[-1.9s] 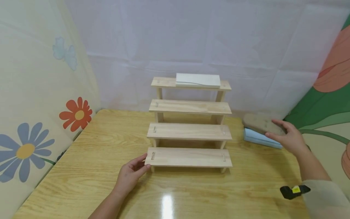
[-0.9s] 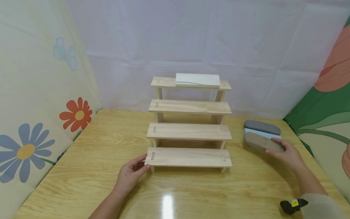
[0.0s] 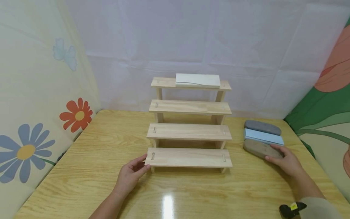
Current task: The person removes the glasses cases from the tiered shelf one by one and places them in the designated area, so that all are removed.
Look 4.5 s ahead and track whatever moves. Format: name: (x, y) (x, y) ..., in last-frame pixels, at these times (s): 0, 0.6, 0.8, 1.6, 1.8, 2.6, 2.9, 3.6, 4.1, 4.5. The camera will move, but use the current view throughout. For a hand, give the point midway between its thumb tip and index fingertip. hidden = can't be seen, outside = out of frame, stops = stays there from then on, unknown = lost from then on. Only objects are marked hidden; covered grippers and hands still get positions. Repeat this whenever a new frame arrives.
right hand: (255, 149) (260, 148) (261, 147) (269, 146) (270, 145) (264, 132) (260, 123) (244, 103) (231, 90) (220, 81)

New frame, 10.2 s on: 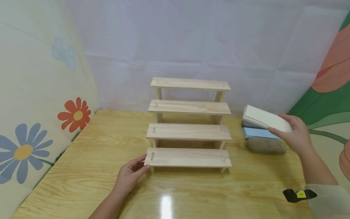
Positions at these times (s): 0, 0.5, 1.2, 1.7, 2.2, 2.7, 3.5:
white rectangular glasses case: (267, 120) (269, 134) (269, 150) (271, 158) (271, 162) (271, 162) hidden
right hand: (261, 120) (263, 135) (263, 151) (263, 158) (264, 161) (263, 162) unknown

